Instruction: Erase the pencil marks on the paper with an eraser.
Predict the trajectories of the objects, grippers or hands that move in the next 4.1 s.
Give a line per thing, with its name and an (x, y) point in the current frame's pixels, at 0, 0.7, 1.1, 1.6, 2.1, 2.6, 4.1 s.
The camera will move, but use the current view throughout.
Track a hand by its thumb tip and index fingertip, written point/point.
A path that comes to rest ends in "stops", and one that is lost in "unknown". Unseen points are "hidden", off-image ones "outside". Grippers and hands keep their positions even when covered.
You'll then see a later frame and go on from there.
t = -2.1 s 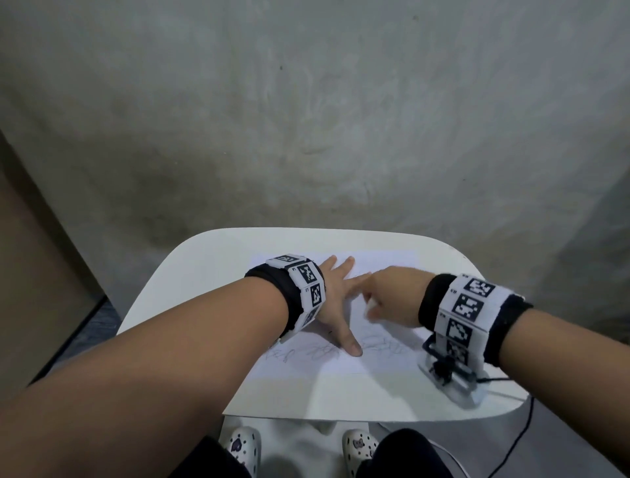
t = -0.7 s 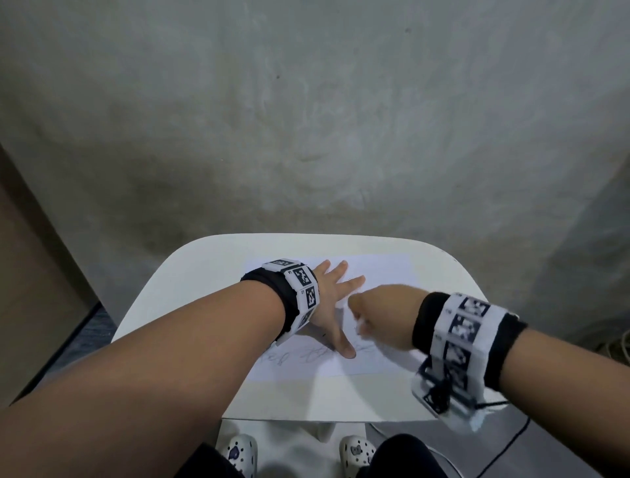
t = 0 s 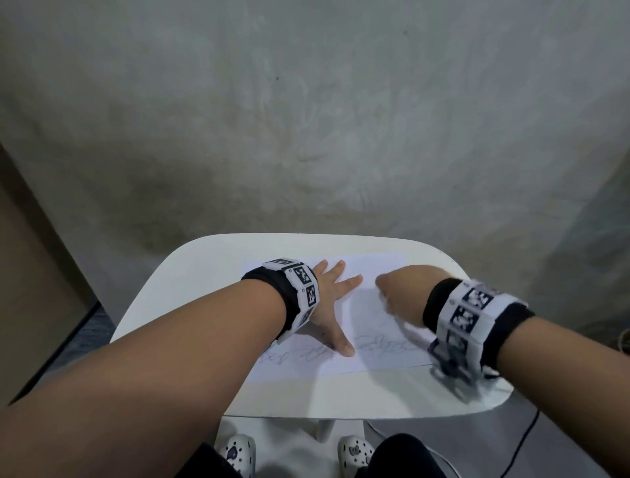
right hand: (395, 308)/(389, 304) (386, 306)/(389, 306) (396, 302)/(393, 309) (393, 308)/(394, 310) (397, 311)/(399, 315) (402, 309)/(405, 312) (352, 290)/(356, 283)

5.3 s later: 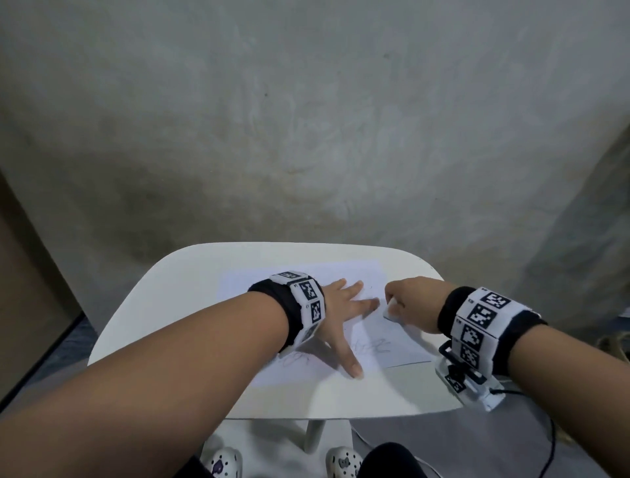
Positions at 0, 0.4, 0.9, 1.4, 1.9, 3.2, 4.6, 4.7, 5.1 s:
small white eraser: (390, 314) (393, 328) (399, 335) (391, 336) (382, 342) (380, 325) (368, 325) (350, 354) (365, 328)
left hand: (354, 371)/(375, 293) (354, 377)/(376, 299) (356, 378)/(378, 299) (357, 379)/(378, 299) (357, 379)/(378, 299) (334, 372)/(362, 297) (335, 372)/(358, 296) stops
right hand: (395, 309)/(398, 312) (399, 333)/(392, 327) (399, 331)/(400, 331) (395, 337)/(397, 337) (383, 340)/(388, 344) (385, 316)/(388, 320) (366, 320)/(363, 316) (357, 339)/(349, 329) (363, 323)/(361, 322)

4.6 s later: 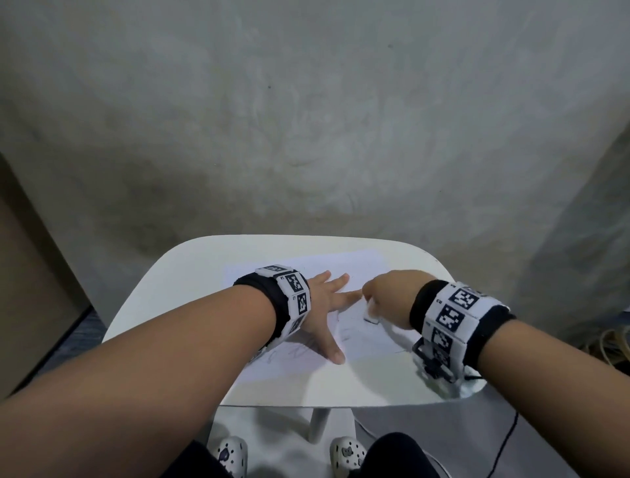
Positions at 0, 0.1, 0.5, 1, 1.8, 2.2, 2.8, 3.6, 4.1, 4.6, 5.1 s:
white sheet of paper: (312, 313) (312, 313) (312, 313) (312, 313) (312, 313) (312, 313) (312, 313) (334, 302) stops
small white eraser: (371, 315) (353, 343) (368, 318) (371, 299) (360, 316) (340, 342) (345, 319) (349, 318) (352, 317) (355, 318) (349, 338)
left hand: (338, 361)/(361, 287) (338, 360)/(362, 288) (340, 361)/(361, 287) (334, 347)/(348, 275) (323, 356)/(344, 283) (322, 354)/(344, 283) (322, 356)/(347, 286) (313, 354)/(338, 282) (315, 354)/(337, 281) (311, 355)/(337, 282) (310, 355)/(338, 283)
right hand: (369, 310)/(367, 307) (361, 328)/(353, 319) (367, 313)/(364, 312) (367, 299)/(360, 287) (359, 308)/(353, 308) (345, 331)/(339, 324) (344, 317)/(335, 310) (348, 316)/(346, 313) (353, 308)/(352, 309) (356, 312)/(355, 311) (351, 326)/(351, 327)

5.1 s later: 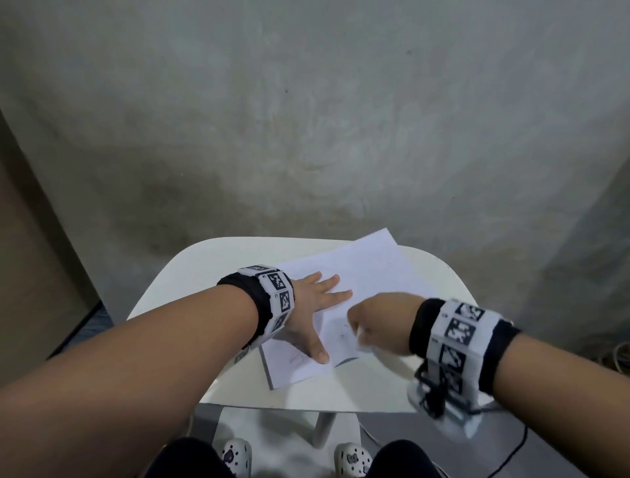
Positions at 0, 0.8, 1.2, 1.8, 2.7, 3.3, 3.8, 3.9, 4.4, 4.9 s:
small white eraser: (362, 344) (337, 353) (359, 317) (361, 315) hidden hidden (338, 329) (337, 328) (329, 331) (321, 334)
left hand: (323, 360)/(350, 288) (321, 362)/(350, 289) (326, 360)/(351, 287) (326, 362)/(350, 289) (304, 371)/(341, 296) (304, 371)/(340, 298) (306, 373)/(338, 299) (295, 375)/(332, 297) (282, 378)/(321, 300) (282, 379)/(326, 301)
right hand: (365, 332)/(364, 334) (339, 336)/(336, 331) (357, 310)/(357, 309) (360, 304)/(362, 306) (343, 323)/(342, 319) (324, 337)/(319, 328) (339, 315)/(340, 310) (338, 317)/(341, 317) (327, 332)/(327, 332) (321, 334)/(314, 323)

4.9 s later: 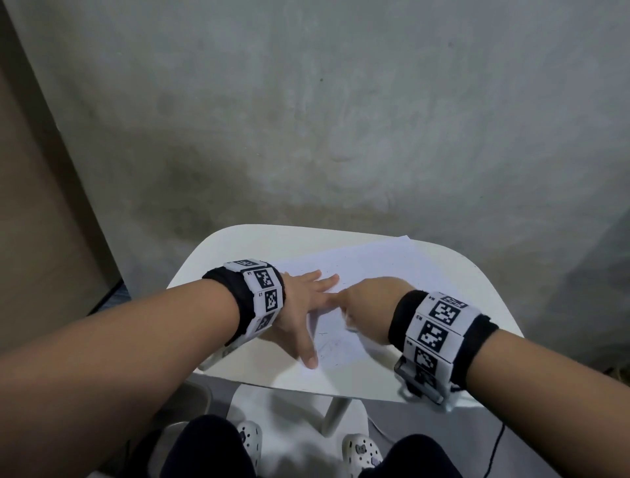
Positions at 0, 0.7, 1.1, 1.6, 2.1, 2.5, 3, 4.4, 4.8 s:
white sheet of paper: (374, 299) (377, 298) (378, 302) (378, 302) (378, 302) (378, 302) (378, 302) (350, 302) (351, 302)
small white eraser: (349, 324) (335, 307) (319, 347) (314, 337) (322, 357) (329, 341) (336, 342) (371, 291) (344, 329)
left hand: (311, 364)/(353, 292) (319, 301)/(326, 259) (309, 307)/(318, 263) (307, 310)/(318, 263) (310, 310)/(317, 264) (308, 308)/(318, 265) (309, 308)/(321, 265) (284, 301)/(299, 257) (313, 313)/(321, 261)
right hand: (350, 324)/(342, 313) (337, 301)/(336, 302) (329, 339)/(325, 339) (318, 329)/(321, 331) (325, 346)/(329, 352) (332, 329)/(333, 337) (342, 330)/(344, 341) (374, 292)/(377, 302) (348, 326)/(359, 336)

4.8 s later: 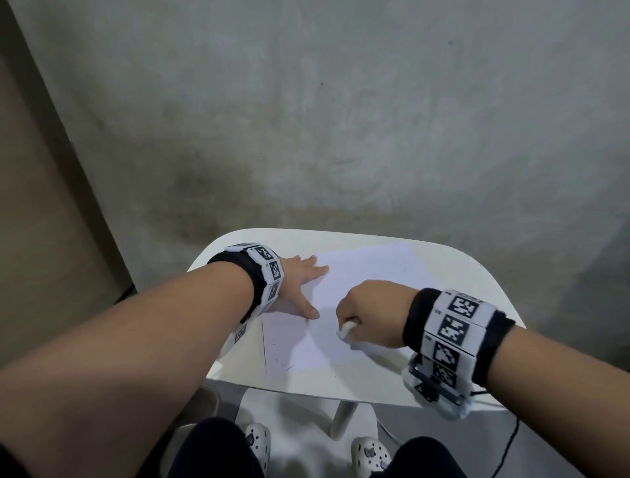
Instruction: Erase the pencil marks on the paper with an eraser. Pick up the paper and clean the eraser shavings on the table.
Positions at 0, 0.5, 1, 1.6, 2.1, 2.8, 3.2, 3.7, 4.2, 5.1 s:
white sheet of paper: (352, 304) (352, 304) (352, 304) (352, 304) (352, 304) (352, 304) (352, 304) (355, 299) (366, 267) (385, 223)
small white eraser: (346, 331) (359, 340) (354, 312) (395, 325) (397, 319) (463, 258) hidden hidden hidden hidden
left hand: (316, 315)/(324, 263) (316, 315)/(323, 264) (316, 316)/(323, 263) (317, 315)/(324, 264) (315, 315)/(323, 265) (307, 317)/(323, 265) (293, 274)/(290, 246) (293, 259)/(283, 252) (279, 230)/(275, 212) (277, 233)/(286, 216)
right hand: (350, 329)/(361, 338) (365, 333)/(372, 343) (360, 312)/(357, 319) (403, 326)/(403, 331) (399, 317)/(398, 322) (464, 264)/(474, 270) (411, 272)/(416, 251) (410, 280)/(422, 263) (431, 261)/(427, 257) (455, 253)/(451, 248)

